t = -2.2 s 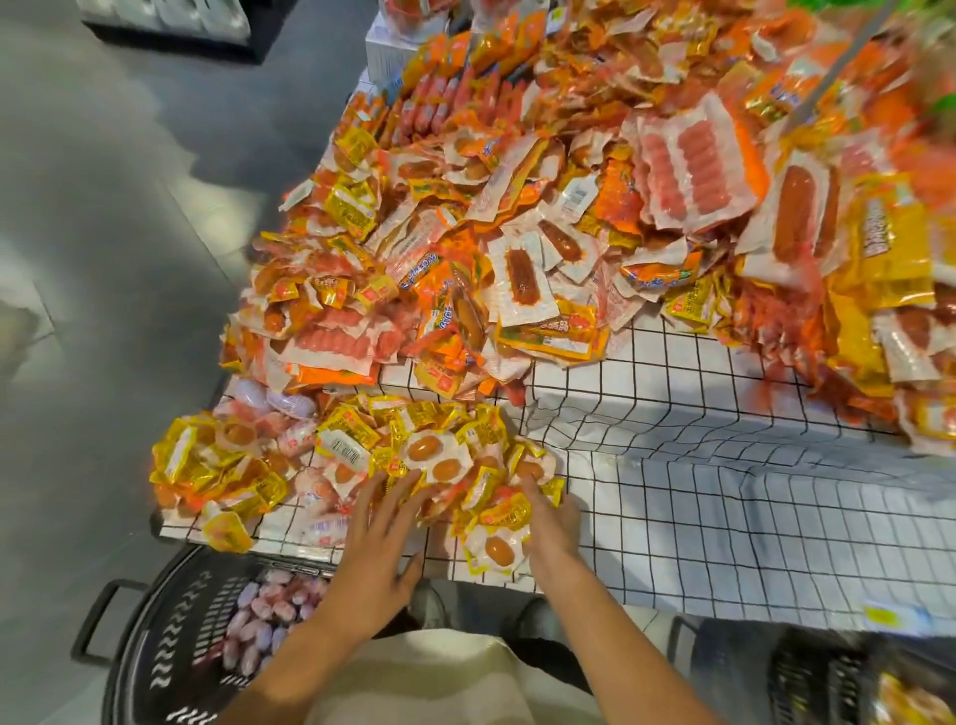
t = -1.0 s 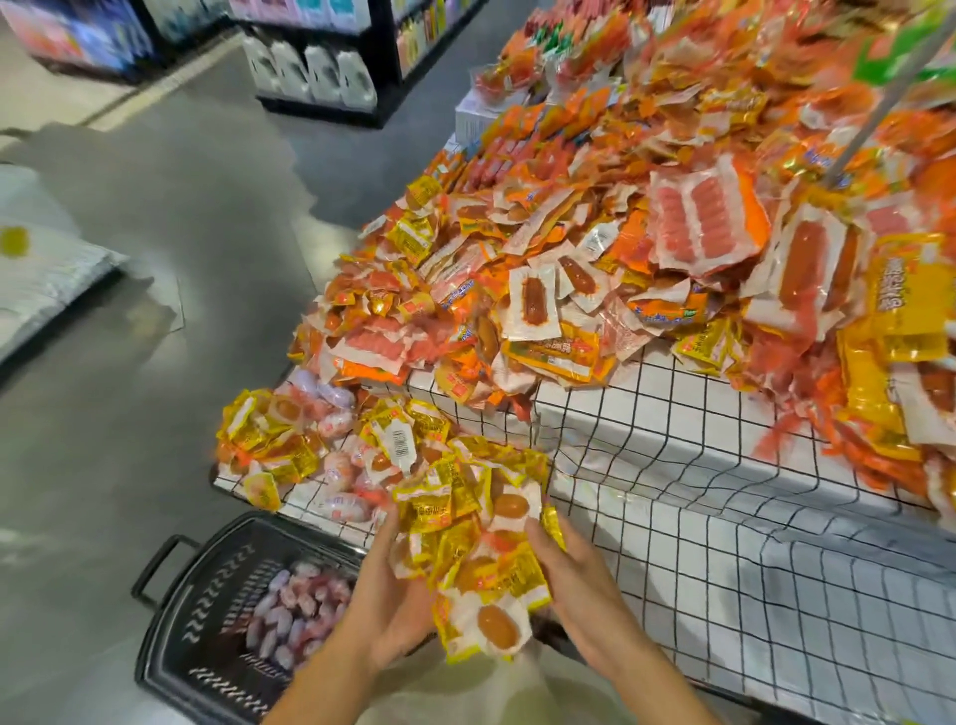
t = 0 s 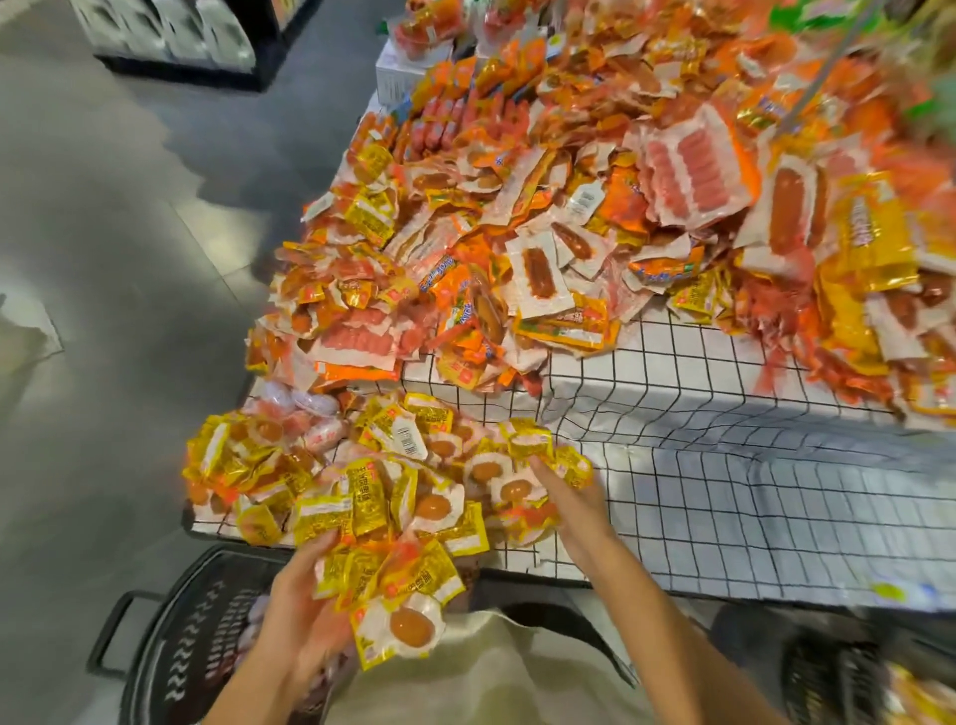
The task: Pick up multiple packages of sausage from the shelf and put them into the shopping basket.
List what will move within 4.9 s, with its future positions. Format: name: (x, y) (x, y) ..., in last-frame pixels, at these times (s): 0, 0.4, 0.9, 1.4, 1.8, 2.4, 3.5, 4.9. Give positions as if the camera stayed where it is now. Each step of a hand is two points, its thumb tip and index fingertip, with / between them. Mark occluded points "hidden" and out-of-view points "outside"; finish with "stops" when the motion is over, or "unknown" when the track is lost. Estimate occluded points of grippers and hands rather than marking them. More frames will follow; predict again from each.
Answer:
bundle of yellow sausage packets: (391, 556) (441, 534) (588, 559) (941, 715) outside outside (946, 710) hidden
bundle of yellow sausage packets: (523, 478) (613, 520) (781, 597) outside outside outside outside hidden
left hand: (349, 530)/(378, 514) (394, 514)/(435, 495) (556, 531)/(582, 528) (928, 676)/(933, 677) outside outside (934, 707)/(926, 690) outside
right hand: (527, 462)/(531, 451) (639, 508)/(618, 495) (815, 599)/(780, 567) outside outside outside outside outside

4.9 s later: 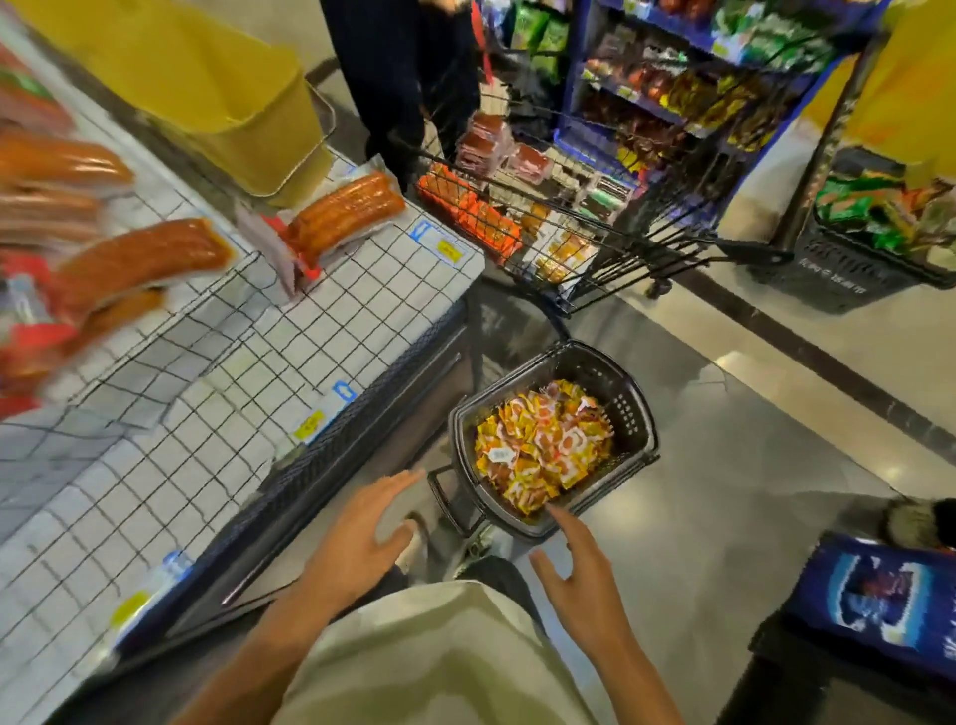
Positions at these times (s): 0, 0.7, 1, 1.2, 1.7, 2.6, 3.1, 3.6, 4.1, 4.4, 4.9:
left hand: (408, 526)/(413, 475) outside outside outside outside outside outside outside outside outside outside
right hand: (528, 549)/(544, 504) (278, 660)/(274, 601) outside outside outside outside outside outside outside outside outside

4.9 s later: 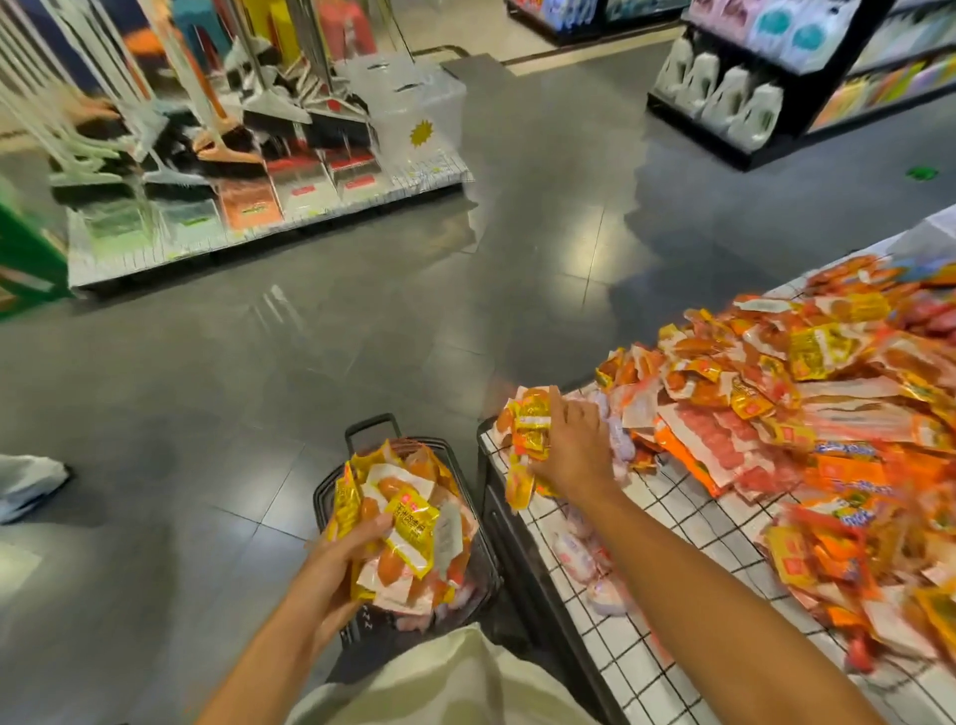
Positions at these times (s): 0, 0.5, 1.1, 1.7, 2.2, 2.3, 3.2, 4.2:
bundle of yellow sausage packets with barcode label: (403, 529) (424, 522) (465, 500) (600, 624) outside outside hidden outside
bundle of yellow sausage packets: (530, 437) (559, 436) (656, 555) outside outside outside hidden outside
left hand: (399, 528)/(398, 500) (420, 516)/(419, 490) (458, 487)/(471, 469) (604, 618)/(628, 585) outside outside unknown
right hand: (520, 461)/(554, 388) (565, 446)/(591, 410) (696, 568)/(718, 545) outside outside outside unknown

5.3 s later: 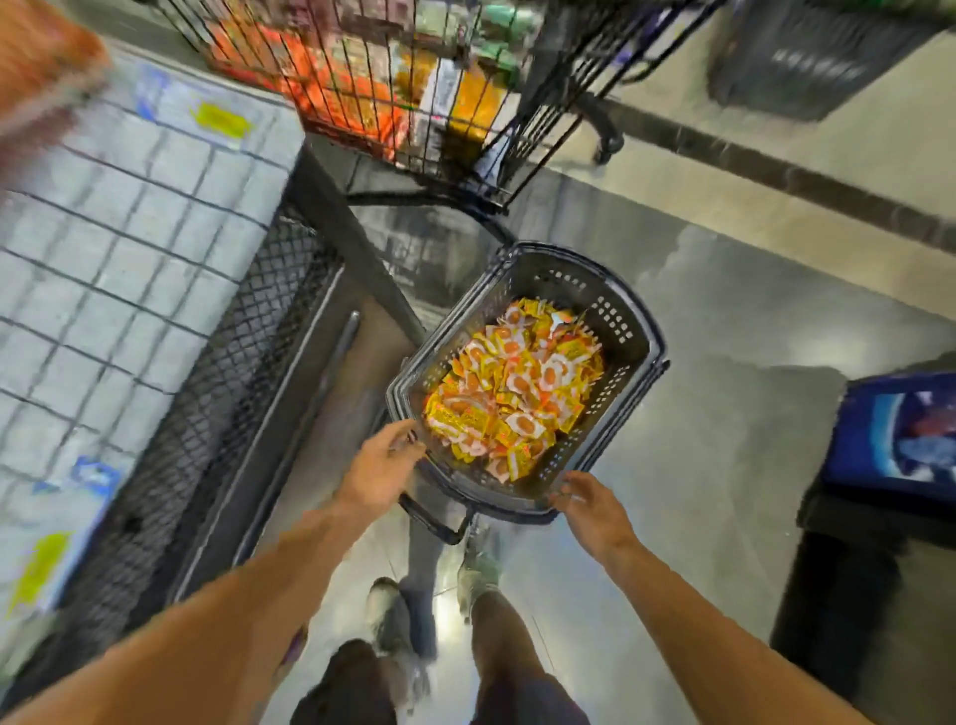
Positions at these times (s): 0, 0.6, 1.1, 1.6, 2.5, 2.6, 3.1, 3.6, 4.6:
left hand: (415, 460)/(422, 441) outside outside outside unknown
right hand: (550, 498)/(559, 481) outside/(539, 659) outside outside unknown

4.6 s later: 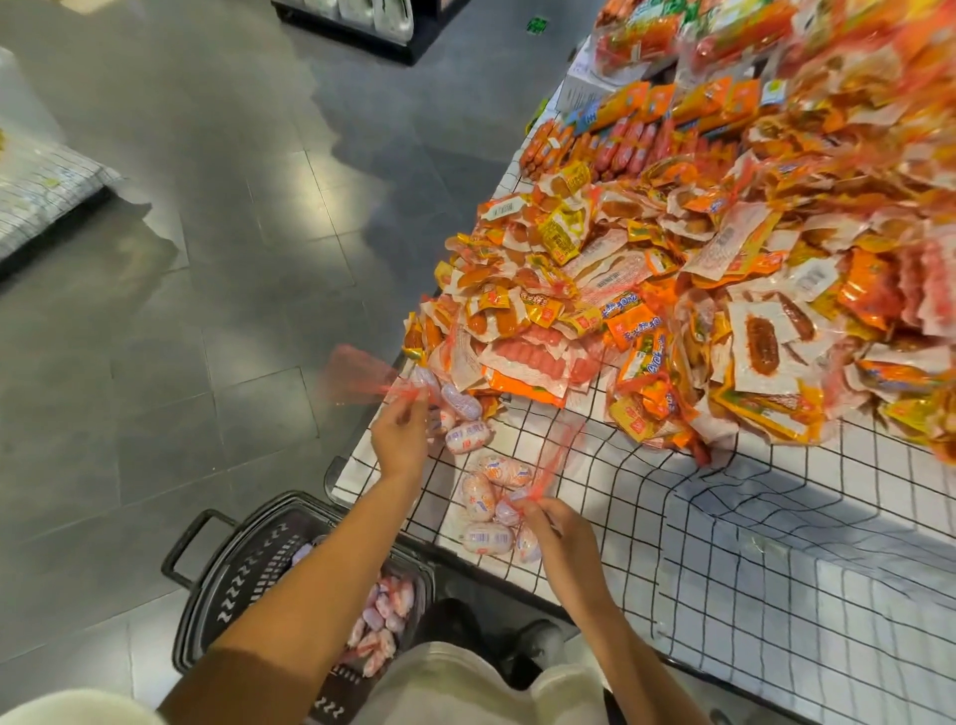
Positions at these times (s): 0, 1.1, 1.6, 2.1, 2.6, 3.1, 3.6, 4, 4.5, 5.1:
red net bag of small pink sausages: (499, 505) (444, 682) (379, 722) (360, 633) (378, 614) (383, 612) (382, 615) (381, 611) (386, 612) (338, 639)
red net bag of small pink sausages: (448, 413) outside outside (290, 704) (355, 651) (356, 654) (359, 655) (361, 643) (345, 652) (267, 705)
left hand: (424, 393)/(429, 396) outside outside (286, 722)/(298, 708) (351, 663)/(359, 655) (364, 668)/(350, 668) (359, 659)/(344, 661) (350, 651)/(353, 644) (341, 665)/(351, 663) outside
right hand: (527, 502)/(515, 514) (436, 658)/(444, 680) outside (350, 630)/(352, 642) (384, 637)/(384, 634) (398, 628)/(390, 616) (377, 627)/(380, 627) (373, 612)/(381, 612) (387, 598)/(382, 609) (330, 612)/(330, 638)

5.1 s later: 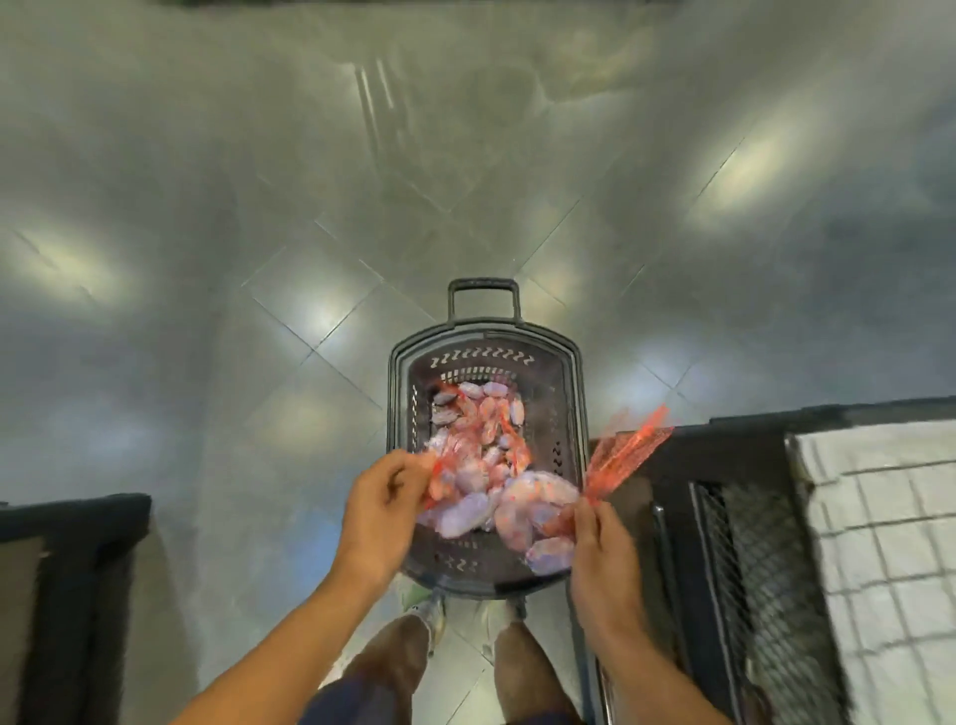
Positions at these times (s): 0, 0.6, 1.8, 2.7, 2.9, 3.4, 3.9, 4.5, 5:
red net bag of small pink sausages: (538, 519) outside outside outside outside outside outside hidden hidden
red net bag of small pink sausages: (460, 490) outside outside (948, 562) (937, 535) (930, 529) (930, 529) hidden hidden
left hand: (423, 468)/(436, 483) (709, 579)/(732, 650) outside (955, 656)/(925, 514) (932, 604)/(924, 480) (815, 677)/(845, 555) (342, 626)/(340, 528) (435, 551)/(427, 509) (465, 510)/(461, 488)
right hand: (582, 503)/(557, 521) outside outside outside outside outside (525, 631)/(545, 549) (521, 538)/(521, 509) (501, 516)/(501, 512)

